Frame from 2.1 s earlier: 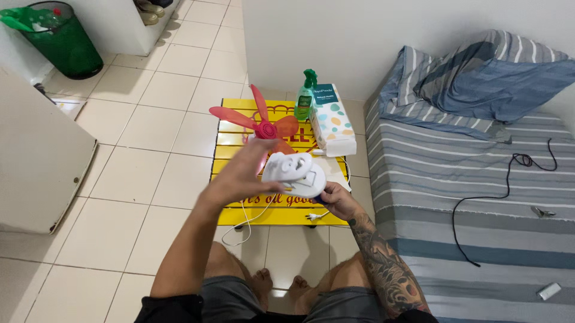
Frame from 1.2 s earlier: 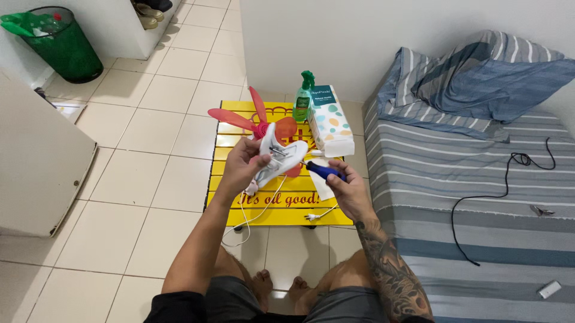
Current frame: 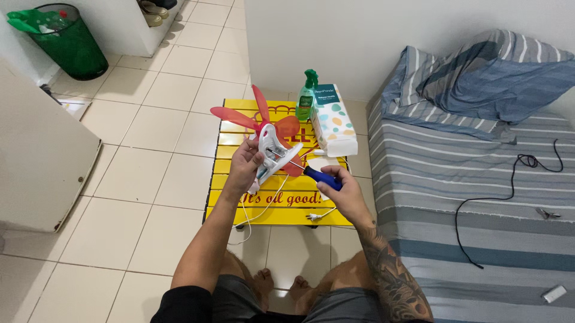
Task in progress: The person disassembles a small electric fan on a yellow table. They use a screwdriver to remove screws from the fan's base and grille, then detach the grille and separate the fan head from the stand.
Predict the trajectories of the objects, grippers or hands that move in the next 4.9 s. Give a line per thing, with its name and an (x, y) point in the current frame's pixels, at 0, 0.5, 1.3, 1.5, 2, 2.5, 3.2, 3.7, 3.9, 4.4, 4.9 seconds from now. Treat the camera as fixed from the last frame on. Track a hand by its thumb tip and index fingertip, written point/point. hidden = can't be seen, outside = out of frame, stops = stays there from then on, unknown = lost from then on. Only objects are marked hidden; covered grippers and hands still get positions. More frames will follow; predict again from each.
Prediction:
white plastic fan clip base: (276, 154) (274, 155) (274, 155) (274, 156) (275, 155) (281, 150) (290, 145) (309, 151) (328, 166) (340, 176) (334, 180)
blue-handled screwdriver: (314, 174) (313, 177) (314, 181) (313, 180) (312, 180) (314, 177) (331, 179) (373, 176) (364, 178) (351, 175) (354, 177)
left hand: (261, 152)/(262, 145) (257, 152)/(263, 142) (259, 153)/(264, 145) (259, 153)/(264, 144) (269, 156)/(266, 146) (274, 144)/(271, 141) (279, 138)/(275, 138) (298, 145)/(295, 142) (315, 162)/(313, 155) (329, 178)/(328, 166) (320, 170)/(323, 172)
right hand: (319, 185)/(323, 172) (320, 183)/(319, 177) (322, 186)/(320, 181) (321, 186)/(319, 181) (317, 187)/(321, 177) (318, 185)/(324, 176) (339, 186)/(341, 180) (379, 185)/(375, 175) (361, 186)/(359, 181) (346, 182)/(346, 179) (344, 181)/(349, 176)

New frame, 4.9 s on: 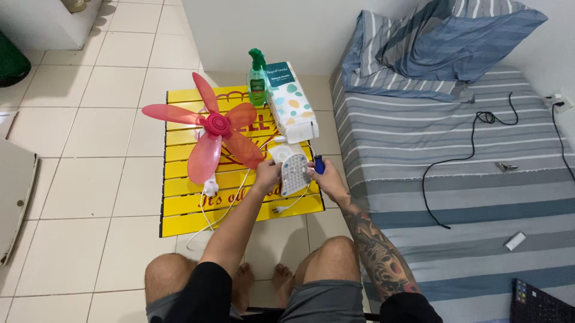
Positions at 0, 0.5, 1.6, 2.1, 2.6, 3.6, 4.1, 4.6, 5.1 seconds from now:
white plastic fan clip base: (295, 174) (294, 164) (263, 192) stops
blue-handled screwdriver: (319, 164) (313, 155) (299, 149) (244, 176) (248, 188) (259, 189) (253, 190) (248, 191) (254, 194)
small fan with pink blades and white arm: (217, 127) (217, 127) (217, 127) (217, 127) (217, 131) (200, 126) (190, 120) (159, 111) (154, 93)
left hand: (283, 160)/(287, 161) (286, 162)/(283, 166) (251, 164)/(249, 167) (228, 197)/(210, 176) (210, 177)/(209, 179) (211, 163)/(215, 168) (199, 159)/(208, 163) (181, 154)/(192, 156) (182, 157)/(197, 151)
right hand: (309, 170)/(314, 163) (305, 163)/(314, 157) (293, 158)/(303, 147) (241, 187)/(247, 176) (246, 201)/(250, 185) (260, 202)/(264, 184) (254, 200)/(257, 185) (251, 200)/(252, 186) (257, 203)/(260, 188)

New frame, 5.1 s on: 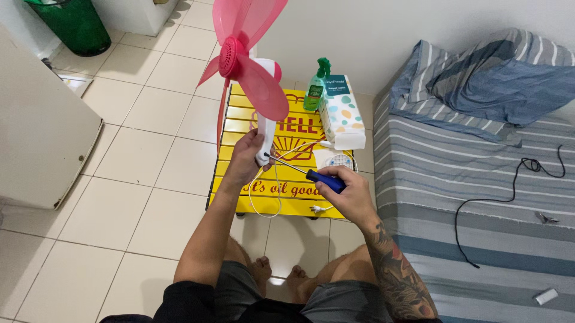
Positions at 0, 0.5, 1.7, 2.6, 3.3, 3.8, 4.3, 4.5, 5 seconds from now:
blue-handled screwdriver: (316, 177) (321, 174) (322, 179) (323, 177) (315, 156) (320, 156) (326, 165) (327, 162) (322, 163)
small fan with pink blades and white arm: (250, 76) (221, 85) (285, 104) (287, 115) (275, 101) (279, 97) (286, 99) (282, 99) (280, 100)
left hand: (259, 134)/(269, 132) (260, 139)/(258, 130) (275, 136)/(270, 125) (271, 137)/(273, 123) (268, 130)/(263, 110) (271, 126)/(267, 105) (278, 130)/(271, 107) stops
right hand: (319, 185)/(322, 173) (324, 180)/(326, 171) (326, 187)/(326, 176) (328, 189)/(327, 174) (336, 149)/(332, 155) (332, 165)/(337, 156) (339, 163)/(341, 153) (337, 176)/(347, 151) (344, 161)/(344, 150)

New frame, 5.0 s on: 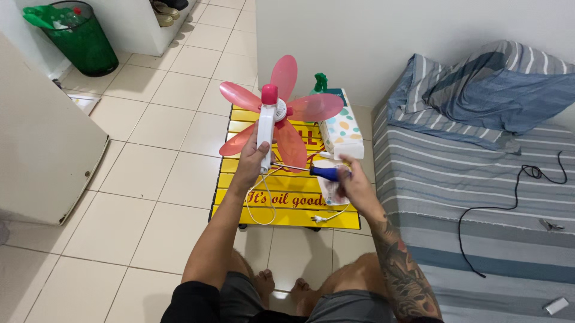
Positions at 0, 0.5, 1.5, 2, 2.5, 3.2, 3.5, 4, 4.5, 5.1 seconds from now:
blue-handled screwdriver: (317, 171) (320, 169) (318, 173) (319, 173) (320, 175) (319, 179) (317, 184) (318, 181) (317, 184) (301, 162)
small fan with pink blades and white arm: (274, 112) (275, 114) (276, 113) (276, 113) (277, 113) (277, 113) (278, 115) (279, 115) (280, 119) (268, 132)
left hand: (268, 141)/(262, 120) (270, 143)/(261, 121) (270, 143)/(262, 120) (270, 142)/(262, 120) (271, 143)/(264, 120) (270, 143)/(263, 120) (270, 145)/(264, 121) (272, 144)/(265, 121) (263, 142)/(264, 125) (275, 155)/(264, 132)
right hand: (337, 169)/(338, 159) (347, 161)/(334, 166) (343, 168)/(335, 168) (332, 180)/(337, 167) (329, 186)/(340, 164) (327, 189)/(334, 167) (329, 178)/(323, 175) (328, 178)/(324, 173) (319, 196)/(320, 180) (292, 167)/(291, 162)

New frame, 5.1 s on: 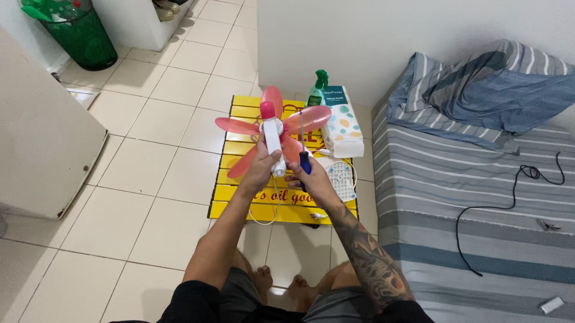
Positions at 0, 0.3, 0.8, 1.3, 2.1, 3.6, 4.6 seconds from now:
blue-handled screwdriver: (305, 160) (306, 159) (307, 165) (307, 167) (314, 174) (320, 170) (324, 171)
small fan with pink blades and white arm: (271, 129) (272, 137) (275, 142) (276, 141) (282, 125) (272, 137) (277, 153)
left hand: (278, 152)/(267, 128) (284, 158)/(269, 132) (285, 161)/(272, 139) (284, 159)/(274, 137) (250, 141)/(261, 128) (266, 154)/(269, 131) (269, 152)/(276, 138)
right hand: (295, 165)/(294, 159) (289, 171)/(290, 167) (289, 179)/(294, 168) (287, 176)/(288, 171) (323, 181)/(326, 170) (333, 175)/(337, 166) (342, 165)/(338, 167)

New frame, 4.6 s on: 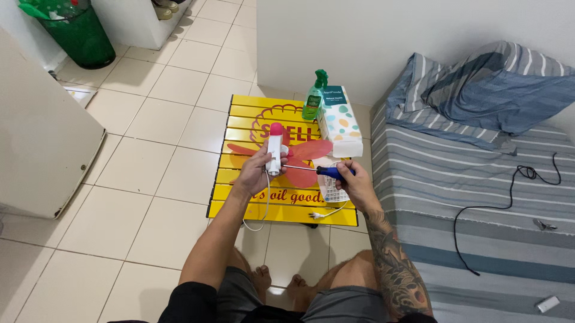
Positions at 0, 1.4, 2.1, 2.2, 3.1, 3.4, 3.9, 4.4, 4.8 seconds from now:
blue-handled screwdriver: (323, 170) (320, 169) (321, 171) (321, 171) (323, 171) (323, 170) (327, 169) (328, 168) (293, 161)
right hand: (341, 165)/(338, 167) (335, 172)/(335, 165) (335, 177)/(336, 168) (335, 177)/(335, 167) (341, 170)/(338, 166) (342, 170)/(339, 166) (345, 168)/(342, 167) (315, 180)/(320, 164) (280, 170)/(282, 165)

